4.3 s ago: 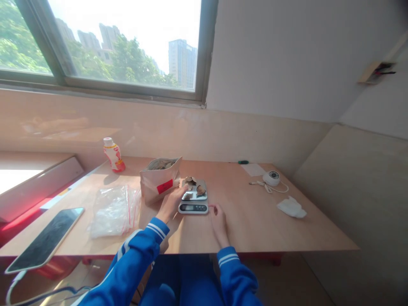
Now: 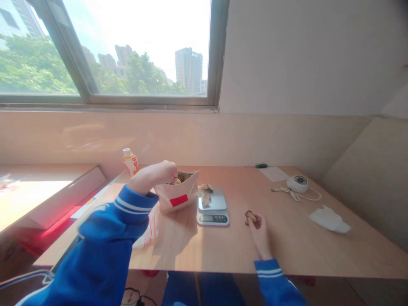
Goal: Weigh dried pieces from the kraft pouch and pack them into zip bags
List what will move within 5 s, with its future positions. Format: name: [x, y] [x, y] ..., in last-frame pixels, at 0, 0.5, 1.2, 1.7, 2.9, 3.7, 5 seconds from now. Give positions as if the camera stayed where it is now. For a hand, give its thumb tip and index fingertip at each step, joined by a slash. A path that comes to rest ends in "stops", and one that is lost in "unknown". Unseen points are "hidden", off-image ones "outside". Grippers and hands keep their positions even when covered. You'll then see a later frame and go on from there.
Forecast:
clear zip bag with red seal: hidden hidden hidden hidden [208, 215] [200, 234] [197, 237]
bunch of tan dried peel pieces: [177, 180] [219, 188] [211, 198] [211, 198] [211, 198] [206, 197] [208, 195]
left hand: [172, 180]/[174, 182] [214, 193]/[220, 190] [177, 214]/[184, 207] [150, 225]/[151, 219] [194, 223]/[195, 219] [187, 220]/[189, 218] [184, 220]/[186, 218]
right hand: [249, 216]/[253, 215] [250, 216]/[253, 215] [253, 216]/[251, 214] [250, 216]/[250, 215] [226, 209]/[222, 205] [212, 194]/[210, 193] [210, 199]/[210, 198]

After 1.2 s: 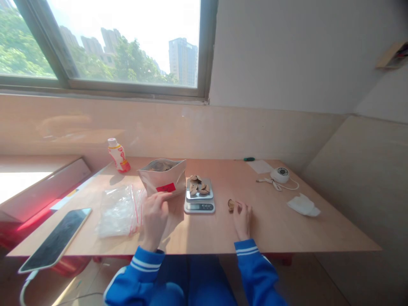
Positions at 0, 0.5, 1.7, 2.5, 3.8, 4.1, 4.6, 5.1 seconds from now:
clear zip bag with red seal: hidden hidden [194, 203] [186, 220] [182, 224] stops
bunch of tan dried peel pieces: [199, 188] [199, 188] [199, 188] [191, 184] [196, 185] [196, 182] [194, 180] [213, 176]
left hand: [163, 201]/[170, 196] [136, 215]/[138, 210] [180, 210]/[181, 206] [173, 208]/[176, 206] [170, 208]/[172, 206] stops
right hand: [237, 204]/[236, 203] [235, 204]/[235, 204] [211, 198]/[208, 194] [198, 181]/[196, 182] [198, 189]/[197, 188] [201, 181]/[199, 183] [197, 182]/[195, 175] [211, 179]/[213, 173]

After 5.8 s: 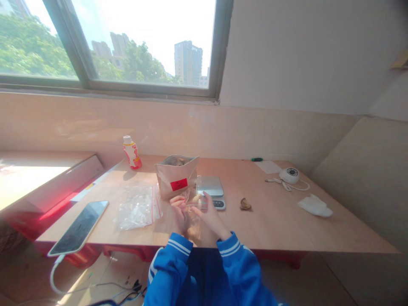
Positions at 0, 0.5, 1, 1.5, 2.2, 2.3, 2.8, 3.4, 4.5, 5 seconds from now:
clear zip bag with red seal: [194, 219] [204, 209] [210, 210] [209, 216] [210, 212] [211, 212] [215, 212] [215, 213] [214, 213] [212, 215]
bunch of tan dried peel pieces: [199, 207] [205, 207] [210, 210] [209, 217] [210, 214] [212, 213] [217, 214] [218, 216] [217, 216] [214, 218]
left hand: [183, 204]/[183, 204] [189, 198]/[192, 196] [197, 204]/[195, 202] [195, 206]/[195, 203] [192, 199]/[192, 199] [194, 199]/[194, 199] [199, 200]/[200, 200] stops
right hand: [193, 208]/[203, 191] [217, 203]/[216, 194] [224, 202]/[219, 202] [219, 207]/[212, 204] [223, 204]/[219, 204] [226, 203]/[222, 202] [233, 201]/[228, 204] [233, 202]/[230, 202] [231, 202]/[227, 203] [227, 203]/[224, 202]

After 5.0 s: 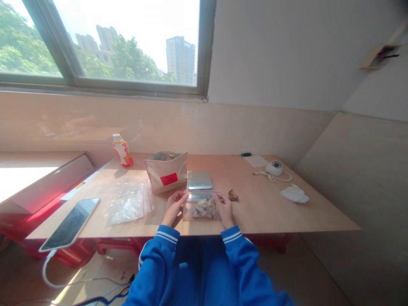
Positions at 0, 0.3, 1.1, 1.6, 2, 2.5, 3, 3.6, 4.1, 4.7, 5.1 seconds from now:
clear zip bag with red seal: [201, 206] [201, 206] [202, 205] [201, 206] [199, 203] [197, 204] [196, 205] [196, 206] [193, 204] stops
bunch of tan dried peel pieces: [203, 208] [203, 208] [203, 207] [202, 208] [199, 205] [197, 206] [196, 206] [196, 207] [192, 207] stops
right hand: [215, 194]/[213, 194] [214, 195]/[213, 194] [213, 195]/[215, 190] [213, 195]/[212, 195] [211, 193]/[210, 194] [206, 194]/[205, 194] [206, 194]/[206, 194] [202, 196]/[200, 194] [199, 193]/[199, 194] [196, 197]/[196, 196] [196, 197]/[196, 198]

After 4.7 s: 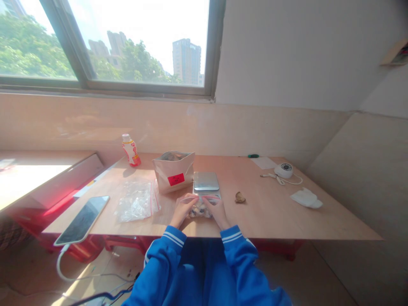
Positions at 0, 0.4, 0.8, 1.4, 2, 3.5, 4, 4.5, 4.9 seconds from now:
clear zip bag with red seal: [200, 207] [199, 207] [199, 206] [241, 179] [244, 185] stops
large curled dried peel piece: [240, 198] [240, 198] [240, 198] [240, 198] [238, 197] [211, 176] stops
bunch of tan dried peel pieces: [200, 209] [199, 209] [200, 209] [243, 181] [248, 187] stops
left hand: [198, 198]/[199, 199] [199, 197]/[199, 200] [185, 191]/[195, 193] [182, 188]/[193, 195] [182, 189]/[195, 197] [176, 156]/[181, 159] unknown
right hand: [203, 198]/[203, 197] [202, 199]/[203, 199] [213, 194]/[207, 194] [258, 164]/[251, 171] [238, 200]/[232, 192] [227, 190]/[223, 190] stops

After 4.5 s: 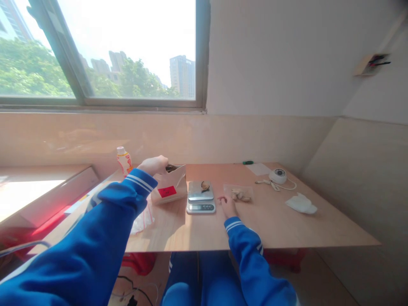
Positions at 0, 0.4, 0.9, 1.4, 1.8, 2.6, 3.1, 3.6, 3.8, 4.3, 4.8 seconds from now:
bunch of dark dried peel pieces: [170, 167] [164, 163] [170, 159] [200, 190] stops
left hand: [170, 177]/[165, 172] [166, 164]/[157, 165] [173, 162]/[165, 164] [199, 192]/[198, 191] [197, 187]/[194, 188] [193, 195]/[199, 195] [193, 197]/[195, 197] [197, 188]/[200, 186] [198, 187]/[199, 189] [190, 190]/[195, 189] [144, 211]/[148, 206]

